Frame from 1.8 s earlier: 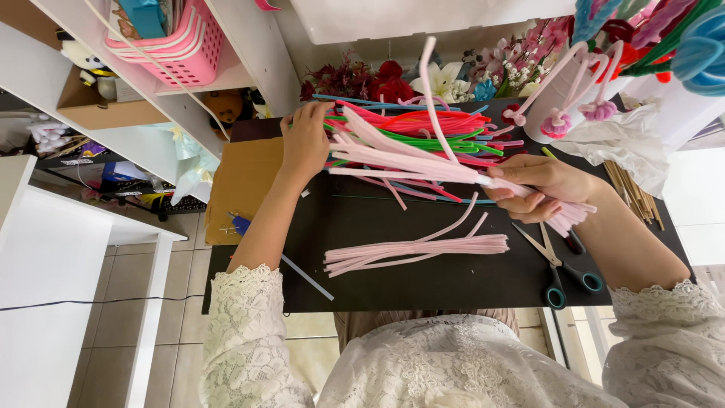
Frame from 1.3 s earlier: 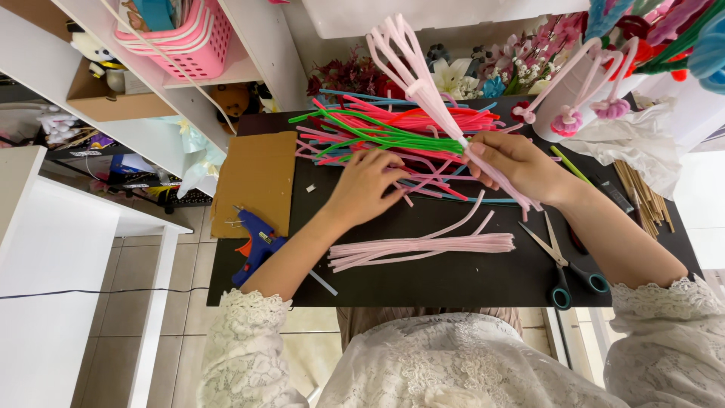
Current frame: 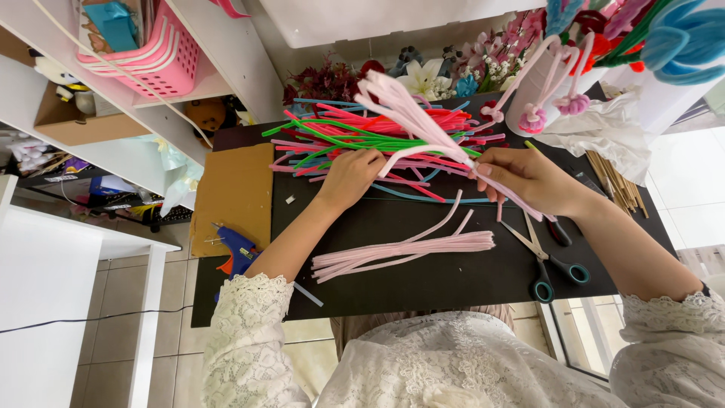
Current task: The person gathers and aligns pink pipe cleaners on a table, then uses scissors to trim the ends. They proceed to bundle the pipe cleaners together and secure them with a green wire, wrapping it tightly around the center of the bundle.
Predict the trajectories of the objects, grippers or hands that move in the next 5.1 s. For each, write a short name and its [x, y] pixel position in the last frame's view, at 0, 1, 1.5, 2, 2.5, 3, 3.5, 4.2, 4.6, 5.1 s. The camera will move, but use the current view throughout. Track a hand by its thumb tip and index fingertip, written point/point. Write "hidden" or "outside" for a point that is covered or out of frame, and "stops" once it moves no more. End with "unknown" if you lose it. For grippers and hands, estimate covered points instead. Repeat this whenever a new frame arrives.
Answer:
pale pink pipe cleaner bundle: [455, 152] [338, 135] [324, 134] [321, 141] [339, 134] [323, 149] [309, 155] [317, 160] [332, 172] [381, 197]
small white tape piece: [469, 163] hidden hidden hidden hidden hidden [305, 146] [315, 158] [332, 173] [382, 201]
left hand: [381, 167]/[380, 168] [331, 129]/[339, 122] [318, 122]/[327, 118] [317, 126]/[325, 119] [349, 167]/[363, 179] [333, 174]/[337, 194] [321, 187]/[314, 202] [328, 186]/[333, 205] [346, 191]/[336, 169] [383, 211]/[392, 193]
right hand: [480, 170]/[473, 185] [352, 146]/[352, 141] [339, 145]/[343, 142] [334, 157]/[330, 152] [327, 144]/[332, 145] [317, 147]/[319, 150] [306, 143]/[297, 151] [319, 161]/[317, 164] [334, 174]/[331, 174] [537, 261]/[536, 240]

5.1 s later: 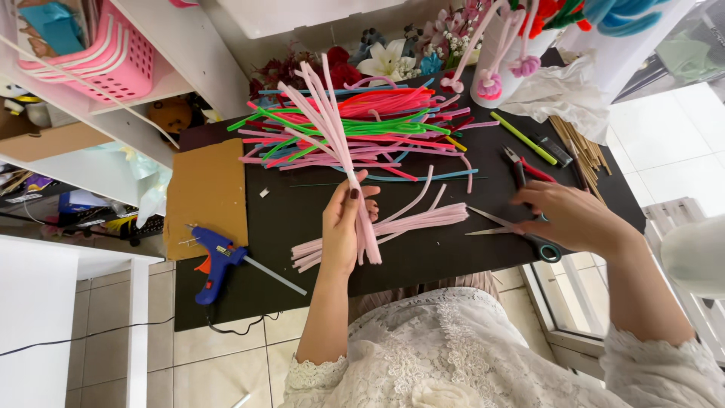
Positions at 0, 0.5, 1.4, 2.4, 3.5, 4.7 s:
pale pink pipe cleaner bundle: [352, 178] [368, 178] [369, 177] [380, 175] [372, 178] [391, 196]
scissors with teal and black handles: [515, 229] [522, 226] [427, 230] [431, 230] [415, 241] [437, 254]
small white tape piece: [353, 181] [370, 182] [371, 185] [381, 182] [374, 184] [388, 202]
left hand: [355, 192]/[363, 173] [375, 198]/[385, 182] [375, 202]/[373, 188] [385, 200]/[379, 184] [378, 199]/[371, 186] [379, 208]/[382, 200]
right hand: [509, 225]/[508, 205] [553, 254]/[555, 224] [457, 255]/[440, 262] [463, 256]/[434, 256] [426, 269]/[421, 260] [463, 274]/[450, 278]

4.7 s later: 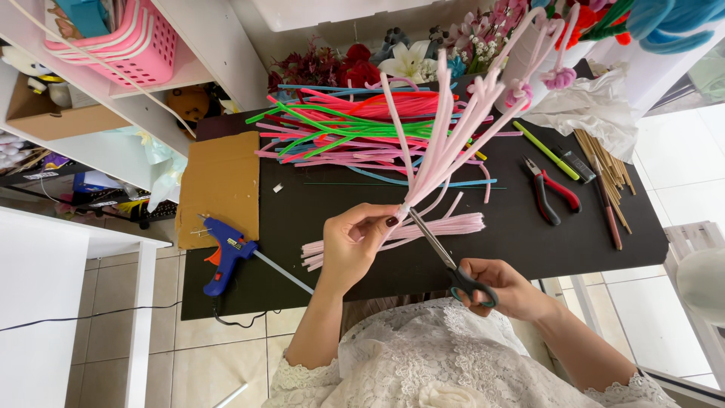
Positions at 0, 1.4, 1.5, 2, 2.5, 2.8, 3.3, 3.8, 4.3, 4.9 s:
pale pink pipe cleaner bundle: [408, 204] [432, 210] [429, 209] [429, 204] [424, 205] [415, 201] [404, 197] [376, 197] [382, 195] [389, 205]
scissors with teal and black handles: [451, 266] [523, 236] stops
small white tape piece: [404, 210] [430, 218] [427, 217] [426, 212] [422, 211] [413, 208] [403, 206] [374, 203] [381, 204] [388, 213]
left hand: [395, 216]/[399, 207] [428, 227]/[426, 218] [429, 228]/[428, 217] [421, 223]/[424, 214] [414, 219]/[425, 225] [410, 216]/[420, 220] [398, 215]/[407, 225] [375, 208]/[381, 227] [381, 215]/[395, 220] [389, 227]/[397, 230]
right hand: [475, 288]/[461, 291] [439, 220]/[440, 220] [437, 219]/[437, 220] [431, 214]/[430, 216] [439, 202]/[440, 202] [437, 211]/[443, 208] [396, 205]/[396, 205] [376, 195]/[372, 201] [389, 204]/[385, 201] [394, 211]/[393, 211]

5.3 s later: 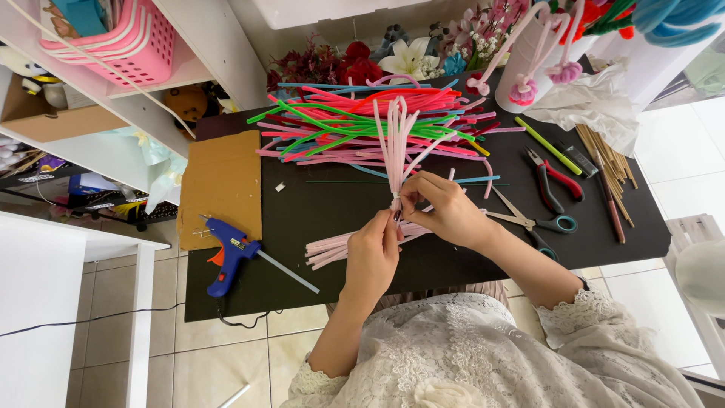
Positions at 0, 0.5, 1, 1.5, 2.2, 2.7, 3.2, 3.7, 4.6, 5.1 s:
pale pink pipe cleaner bundle: [395, 198] [392, 199] [359, 186] [233, 232] [213, 252] [275, 206] [266, 134] [248, 143] [213, 149] [203, 139]
small white tape piece: [395, 205] [392, 205] [396, 171] hidden hidden hidden [223, 154] stops
small white tape piece: [280, 187] [280, 187] [280, 187] [275, 186] [233, 182] [204, 179] stops
left hand: [393, 220]/[402, 222] [390, 219]/[400, 219] [356, 203]/[375, 208] [239, 253]/[264, 258] [228, 278]/[241, 267] [289, 219]/[295, 206] [241, 194]/[245, 178] [215, 209]/[225, 193] [153, 305]/[156, 287] [163, 306]/[167, 287]
right hand: [402, 200]/[403, 199] [402, 199]/[397, 198] [399, 170]/[399, 166] [284, 186]/[275, 183] [229, 158]/[218, 161] [260, 221]/[255, 224] [260, 149]/[257, 152] [241, 167]/[243, 165] [228, 156]/[214, 149] [204, 169]/[211, 166]

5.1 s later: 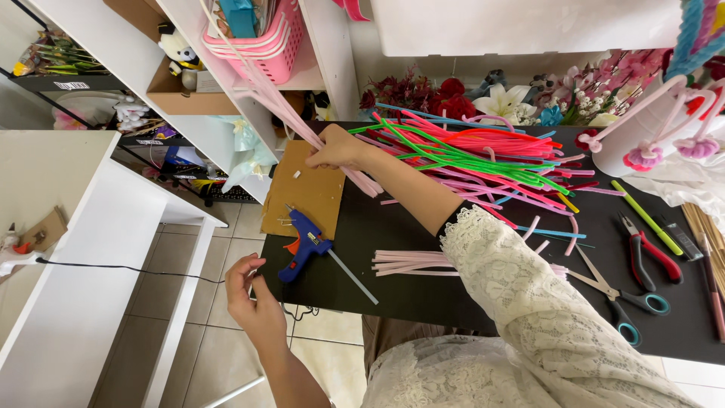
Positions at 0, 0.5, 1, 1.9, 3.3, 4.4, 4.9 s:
pale pink pipe cleaner bundle: [315, 141] [325, 135] [334, 134] [313, 161] [288, 243] [303, 245] [313, 249]
left hand: [253, 278]/[262, 263] [262, 282]/[269, 269] [267, 278]/[276, 266] [308, 144]/[318, 144] [277, 229]/[281, 228] [298, 239]/[304, 240] [307, 241]/[313, 243]
right hand: [309, 166]/[315, 165] [310, 153]/[308, 153] [322, 168]/[318, 160] [318, 175]/[319, 174] [337, 185]/[332, 175] [332, 152]/[345, 155] [336, 151]/[330, 154]

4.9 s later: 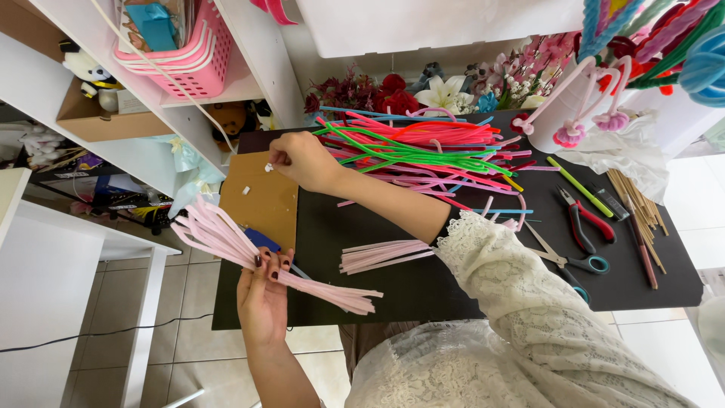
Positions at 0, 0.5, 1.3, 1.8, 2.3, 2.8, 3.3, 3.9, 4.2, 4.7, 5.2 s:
pale pink pipe cleaner bundle: [270, 270] [275, 273] [415, 216] [432, 210] [432, 202] [434, 192] [432, 204] [438, 205] stops
pale pink pipe cleaner bundle: [410, 249] [410, 249] [410, 249] [446, 249] [443, 227] [442, 216] [452, 221] [460, 227] stops
thin green wire: hidden hidden hidden hidden hidden hidden hidden hidden hidden [548, 215] [687, 234]
left hand: [262, 262]/[269, 263] [268, 265]/[275, 263] [341, 211]/[322, 200] [402, 221]/[421, 205] [406, 206]/[410, 194] [404, 184]/[412, 178] [424, 224]/[434, 195] [449, 239]/[467, 216] [439, 233]/[459, 208] [433, 231]/[453, 205] [454, 244]/[454, 212]
right hand: [282, 161]/[275, 165] [271, 141]/[279, 143] [452, 212]/[437, 211] [453, 243]/[454, 234] [460, 222]/[459, 216] [459, 213]/[457, 206] [613, 320]/[597, 311] [667, 334]/[663, 329] [554, 218]/[557, 215] [632, 225]/[617, 215] outside

